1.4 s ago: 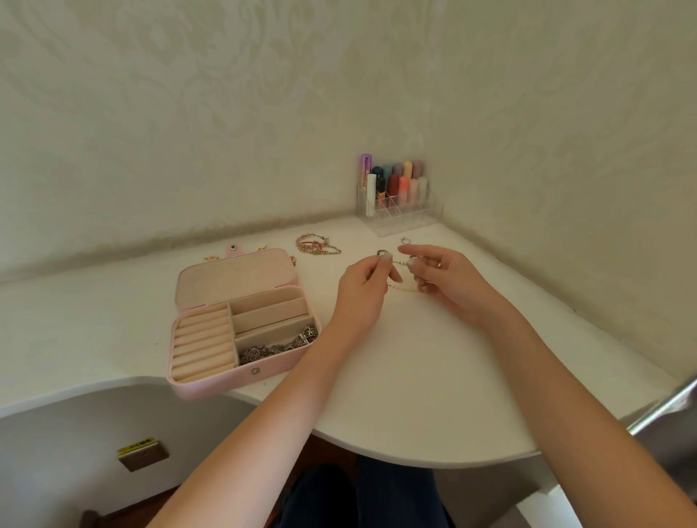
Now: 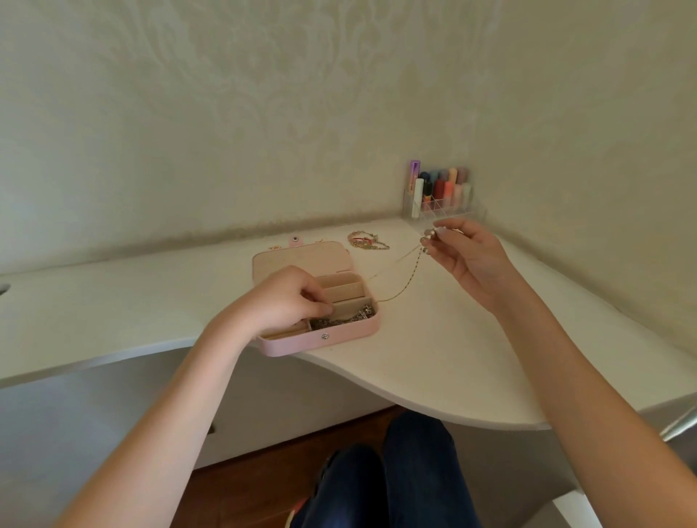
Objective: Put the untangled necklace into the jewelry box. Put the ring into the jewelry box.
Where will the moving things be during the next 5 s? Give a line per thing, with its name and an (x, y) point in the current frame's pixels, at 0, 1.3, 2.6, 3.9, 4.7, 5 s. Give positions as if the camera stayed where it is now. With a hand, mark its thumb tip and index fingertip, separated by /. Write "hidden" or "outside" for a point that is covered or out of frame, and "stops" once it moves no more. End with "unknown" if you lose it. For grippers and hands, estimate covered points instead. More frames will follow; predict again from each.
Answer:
chain necklace with beads: (407, 278) (352, 274) (348, 319) stops
silver ring: hidden hidden (404, 253) (313, 286) (315, 293) (315, 293)
left hand: (332, 308)/(334, 311) (358, 303)/(356, 268) (266, 270)/(242, 258) (299, 264)/(266, 253) (286, 260)/(251, 227) (287, 259)/(254, 228)
right hand: (436, 231)/(434, 225) (353, 243)/(349, 235) (408, 254)/(400, 250) (320, 288)/(314, 289) (353, 286)/(347, 281) (348, 296)/(346, 291)

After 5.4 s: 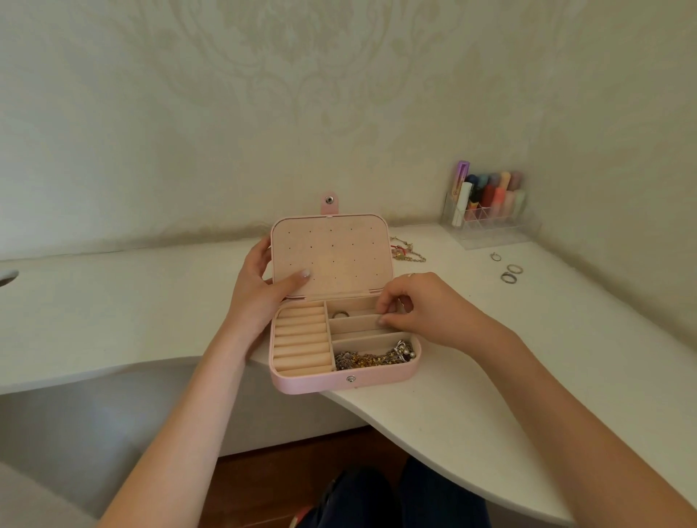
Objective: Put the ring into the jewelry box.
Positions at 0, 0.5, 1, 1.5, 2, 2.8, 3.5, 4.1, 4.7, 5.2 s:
pink jewelry box: (339, 307) (337, 307) (338, 306) (337, 307) (337, 307) (338, 306) (339, 306) (338, 306) (318, 299) (323, 306)
dark silver ring: (509, 278) (509, 275) (372, 293) (376, 308) stops
thin metal ring: (515, 269) (515, 269) (515, 269) (511, 272) (507, 275) (381, 308) (371, 304) stops
small silver ring: (495, 257) (495, 257) (495, 257) (495, 257) (495, 257) (495, 257) (484, 260) (349, 299) (330, 310) (330, 310)
left hand: (312, 273)/(279, 236) (311, 275)/(277, 236) (307, 274)/(276, 235) (306, 273)/(275, 235) (307, 273)/(276, 235) (308, 273)/(278, 236) (307, 273)/(276, 236) (312, 275)/(279, 237) (280, 264)/(271, 235) (287, 266)/(278, 234)
right hand: (379, 322)/(377, 316) (511, 277)/(511, 273) (370, 302)/(360, 289) (518, 262)/(509, 248) (515, 269)/(515, 276) (385, 304)/(380, 305) (495, 262)/(485, 256) (345, 296)/(342, 291) (425, 264)/(416, 253) (385, 266)/(374, 262)

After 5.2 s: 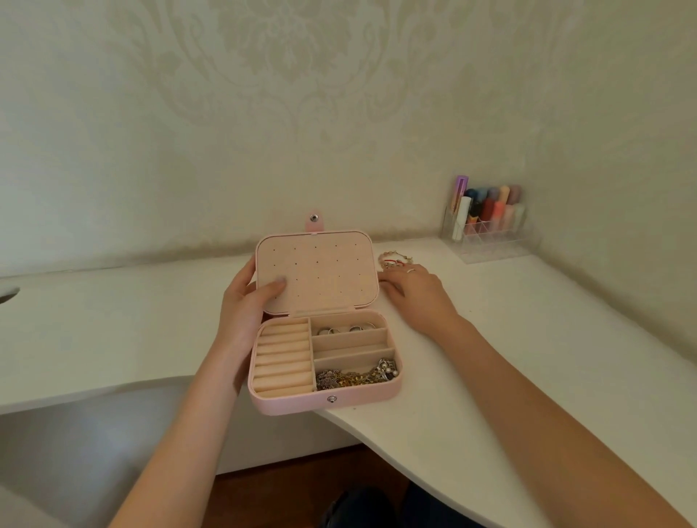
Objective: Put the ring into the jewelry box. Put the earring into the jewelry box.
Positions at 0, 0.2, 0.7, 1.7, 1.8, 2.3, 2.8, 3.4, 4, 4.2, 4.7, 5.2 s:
pink jewelry box: (322, 322) (320, 320) (259, 327) (268, 337) stops
flower drop earring: (381, 280) (384, 281) (393, 281) (281, 283) (273, 287) (238, 296) (222, 303) (227, 311) (224, 337) (224, 337) (220, 332) (225, 326)
left hand: (286, 282)/(277, 251) (281, 282)/(268, 252) (215, 289)/(216, 275) (273, 287)/(276, 273) (269, 289)/(270, 279) (217, 286)/(218, 277) (215, 281)/(216, 270) (209, 289)/(207, 276) (215, 310)/(214, 298) (214, 320)/(216, 310) (196, 318)/(208, 305) (205, 338)/(212, 317)
right hand: (384, 281)/(374, 277) (389, 281)/(390, 281) (402, 285)/(390, 276) (283, 281)/(277, 273) (273, 285)/(267, 275) (240, 297)/(236, 289) (216, 309)/(220, 300) (228, 302)/(220, 306) (224, 328)/(227, 338) (223, 333)/(225, 333) (231, 327)/(222, 328) (237, 311)/(225, 317)

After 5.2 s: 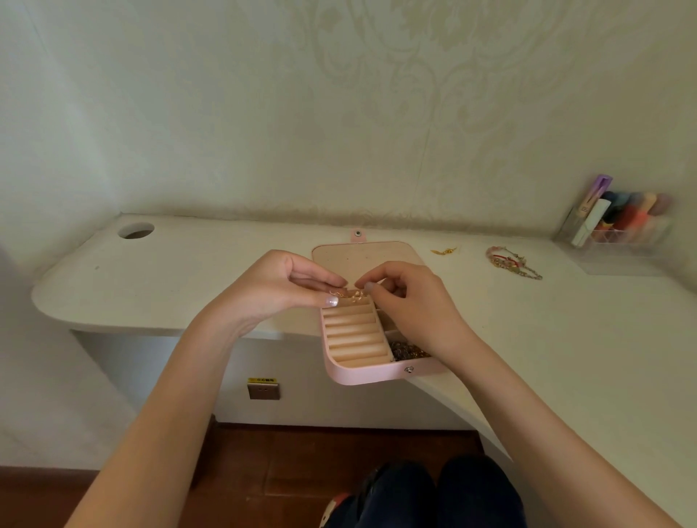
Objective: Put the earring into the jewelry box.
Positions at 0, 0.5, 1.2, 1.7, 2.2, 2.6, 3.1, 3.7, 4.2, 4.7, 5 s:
flower drop earring: (356, 295) (356, 296) (357, 304) (350, 305) (350, 307) (342, 307) stops
gold leaf drop earring: (444, 251) (444, 251) (444, 251) (444, 251) (444, 251) (444, 251) (444, 251) (435, 254) (447, 270) (427, 261) (386, 287)
left hand: (336, 303)/(347, 284) (336, 287)/(346, 281) (338, 295)/(345, 291) (345, 299)/(347, 291) (343, 300)/(348, 290) (338, 299)/(346, 291) (355, 288)/(366, 279) (396, 232)/(404, 228) (444, 250)/(454, 250) (424, 249)/(433, 243) (369, 281)/(372, 272)
right hand: (367, 282)/(356, 286) (366, 298)/(357, 299) (366, 299)/(358, 300) (357, 304)/(349, 302) (357, 305)/(352, 306) (397, 278)/(391, 282) (464, 255)/(456, 242) (442, 247)/(443, 241) (453, 265)/(457, 257) (432, 269)/(434, 253) (401, 291)/(396, 288)

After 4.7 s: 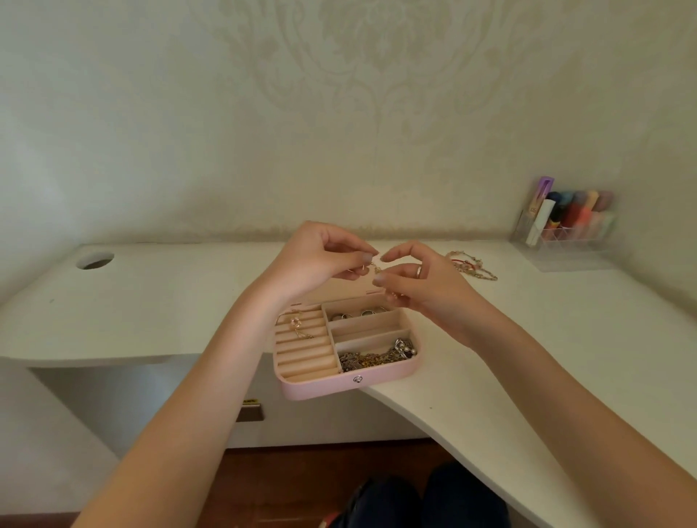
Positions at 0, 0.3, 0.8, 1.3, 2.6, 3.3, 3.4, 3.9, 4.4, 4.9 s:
pink jewelry box: (341, 324) (341, 324) (341, 324) (341, 324) (344, 324) (303, 310) (299, 311) (303, 310) (320, 314) (342, 326)
gold leaf drop earring: (376, 271) (333, 301) (296, 340) (293, 347) (302, 356) stops
left hand: (368, 260)/(376, 254) (315, 295)/(317, 286) (283, 331)/(288, 328) (287, 342)/(289, 331) (306, 275)/(279, 250) (248, 263)/(238, 245) (243, 263)/(234, 242) (246, 262)/(244, 242) (260, 259)/(269, 247) (292, 252)/(297, 240)
right hand: (377, 279)/(380, 263) (346, 303)/(340, 301) (309, 337)/(299, 336) (300, 347)/(299, 349) (385, 280)/(368, 268) (346, 290)/(333, 271) (345, 286)/(326, 281) (379, 263)/(378, 266) (378, 265)/(379, 268) (357, 264)/(356, 260)

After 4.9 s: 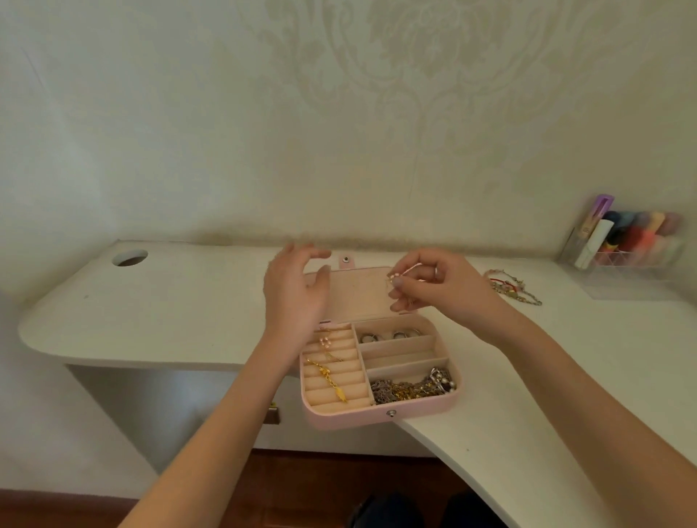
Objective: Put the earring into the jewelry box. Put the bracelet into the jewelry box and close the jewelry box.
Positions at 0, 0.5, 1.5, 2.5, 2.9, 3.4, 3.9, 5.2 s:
flower drop earring: (393, 280) (381, 279) (351, 321) (343, 337) stops
left hand: (324, 263)/(330, 251) (370, 288)/(362, 271) (338, 314)/(332, 309) (328, 326)/(352, 321) (334, 324)/(350, 323) (333, 329)/(353, 312) (330, 323)/(352, 311) (333, 290)/(330, 274)
right hand: (393, 282)/(392, 278) (386, 275)/(379, 271) (349, 330)/(349, 317) (342, 334)/(342, 329) (338, 336)/(345, 335) (335, 325)/(335, 350) (348, 305)/(347, 358) (528, 300)/(528, 304)

